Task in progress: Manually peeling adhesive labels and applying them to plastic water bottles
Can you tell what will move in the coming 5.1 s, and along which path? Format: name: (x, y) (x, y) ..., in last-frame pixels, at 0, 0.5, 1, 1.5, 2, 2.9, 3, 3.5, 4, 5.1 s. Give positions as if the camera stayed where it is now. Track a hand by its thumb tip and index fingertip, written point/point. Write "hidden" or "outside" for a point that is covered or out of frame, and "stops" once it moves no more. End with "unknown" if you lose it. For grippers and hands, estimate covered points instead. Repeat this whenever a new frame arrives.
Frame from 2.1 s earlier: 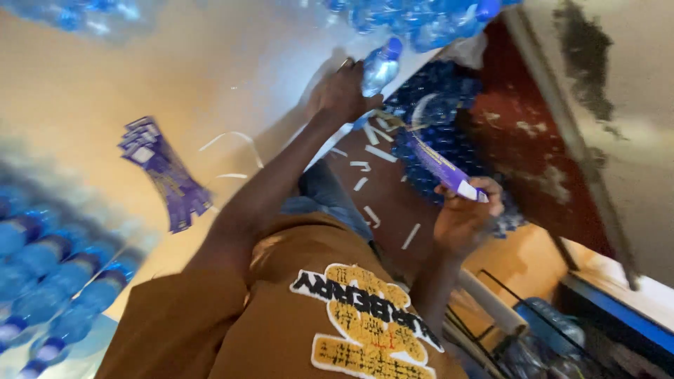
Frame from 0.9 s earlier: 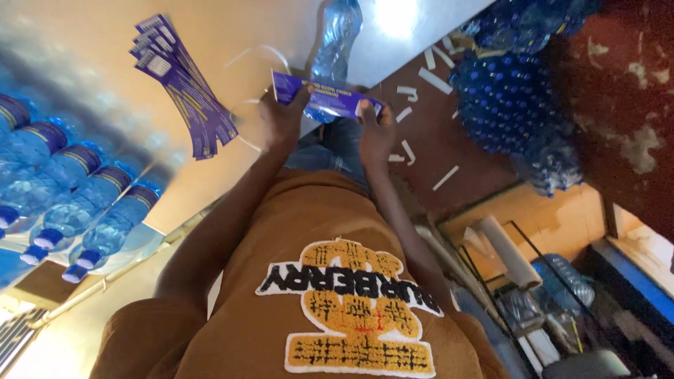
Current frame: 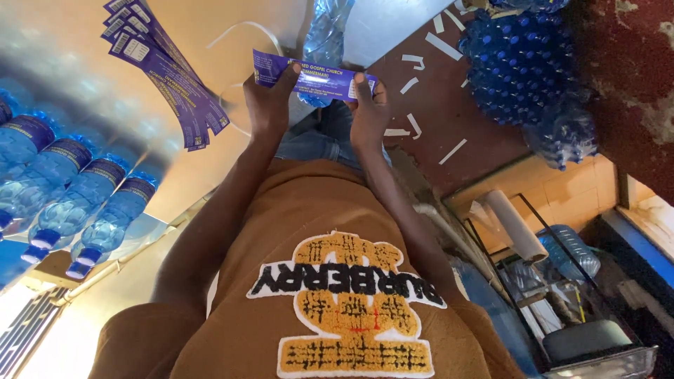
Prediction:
clear blue water bottle: (324, 44) (324, 44) (294, 46) (268, 40) (244, 37) (267, 205) (265, 234) (244, 220) (133, 236) (137, 246)
purple adhesive label: (316, 79) (313, 78) (288, 68) (271, 70) (244, 60) (277, 125) (278, 145) (272, 162) hidden (150, 215)
left hand: (297, 63)/(285, 59) (295, 62)/(288, 60) (270, 51)/(276, 53) (273, 70)/(274, 71) (237, 54)/(231, 60) (314, 146)/(260, 124) (316, 164)/(265, 138) (276, 171)/(250, 137) (190, 184)/(144, 183) (205, 186)/(207, 190)
right hand: (361, 78)/(362, 74) (352, 74)/(351, 70) (316, 57)/(317, 59) (287, 87)/(280, 44) outside (447, 6)/(327, 9) (452, 10)/(326, 36) (394, 19)/(278, 46) (169, 236)/(107, 204) (229, 144)/(196, 120)

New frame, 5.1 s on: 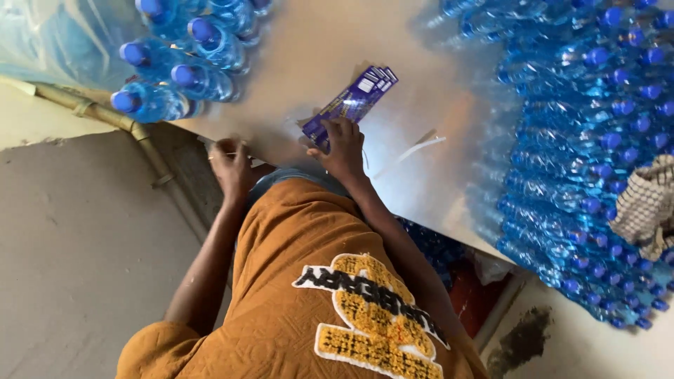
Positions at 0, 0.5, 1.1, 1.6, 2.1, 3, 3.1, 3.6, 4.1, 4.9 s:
clear blue water bottle: hidden hidden hidden hidden hidden hidden hidden hidden (523, 186) (449, 192)
purple adhesive label: (345, 107) (369, 119) (462, 173) (480, 216) (496, 181) (426, 252) (432, 265) outside (431, 282) (415, 196)
white label backing paper: hidden hidden hidden hidden hidden hidden (451, 253) (415, 239) (424, 238) hidden
left hand: (238, 139)/(229, 141) (344, 107)/(345, 112) (451, 166)/(449, 162) (464, 208)/(465, 207) (500, 154)/(499, 154) (445, 248)/(441, 243) (442, 238)/(438, 232) (414, 228)/(423, 211) (516, 204)/(515, 177) (405, 196)/(407, 178)
right hand: (310, 152)/(323, 123) (387, 142)/(391, 144) (470, 185)/(460, 183) (489, 221)/(496, 204) (405, 245)/(409, 243) (431, 268)/(434, 266) (437, 287)/(437, 286) outside (426, 298)/(439, 308) (425, 220)/(422, 220)

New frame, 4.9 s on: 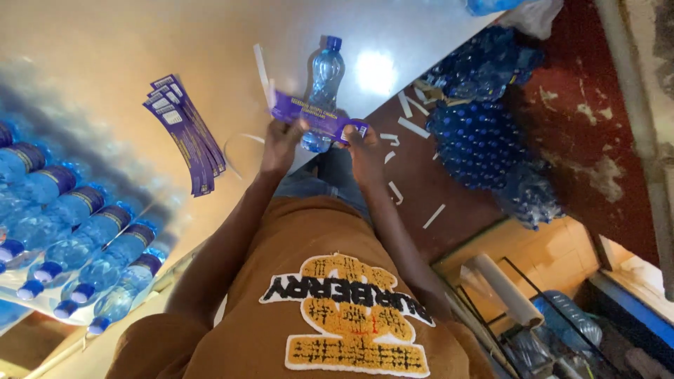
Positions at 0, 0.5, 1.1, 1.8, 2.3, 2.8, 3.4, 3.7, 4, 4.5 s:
clear blue water bottle: (324, 89) (324, 89) (324, 89) (324, 89) (324, 89) (295, 96) (289, 84) (282, 75) (296, 82) (310, 140)
purple adhesive label: (319, 118) (317, 131) (317, 130) (315, 129) (311, 128) (290, 125) (280, 117) (265, 111) (268, 119) (284, 165)
left hand: (312, 130)/(302, 110) (303, 114)/(295, 127) (302, 111)/(297, 124) (300, 110)/(296, 121) (291, 112)/(291, 119) (272, 115)/(280, 119) (264, 102)/(256, 104) (269, 96)/(258, 98) (285, 116)/(270, 97) (300, 160)/(281, 127)
right hand: (349, 126)/(351, 125) (353, 126)/(350, 137) (351, 131)/(350, 134) (351, 125)/(349, 133) (339, 118)/(338, 128) (315, 111)/(308, 113) (285, 71)/(294, 68) (286, 43)/(279, 48) (361, 46)/(289, 34) (399, 68)/(324, 68)

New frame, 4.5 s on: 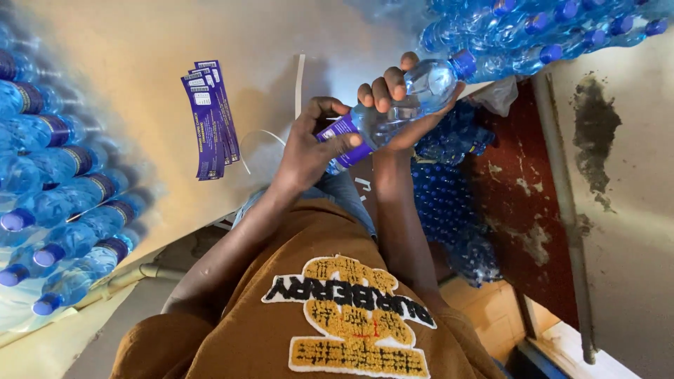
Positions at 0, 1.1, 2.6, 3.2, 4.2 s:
clear blue water bottle: (395, 111) (174, 178) (113, 258) stops
purple adhesive label: (343, 141) hidden (142, 233) stops
purple adhesive label: hidden hidden (199, 120) (258, 83) (346, 107)
left hand: (359, 139)/(343, 111) (224, 185)/(164, 164) (149, 101)/(143, 97) (252, 64)/(238, 60) (335, 89)/(341, 86)
right hand: (454, 82)/(404, 66) (183, 212)/(166, 145) (230, 77)/(218, 72) (273, 87)/(277, 83) (366, 114)/(358, 108)

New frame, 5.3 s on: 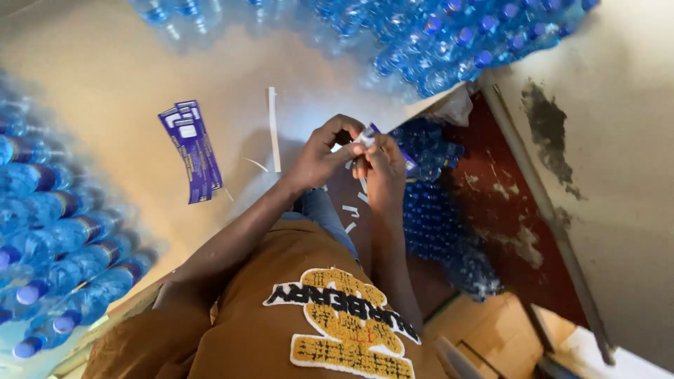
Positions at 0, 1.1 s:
purple adhesive label: (377, 142) (346, 170)
left hand: (364, 148)/(358, 140) (385, 170)/(390, 168)
right hand: (366, 149)/(368, 145) (398, 170)/(395, 166)

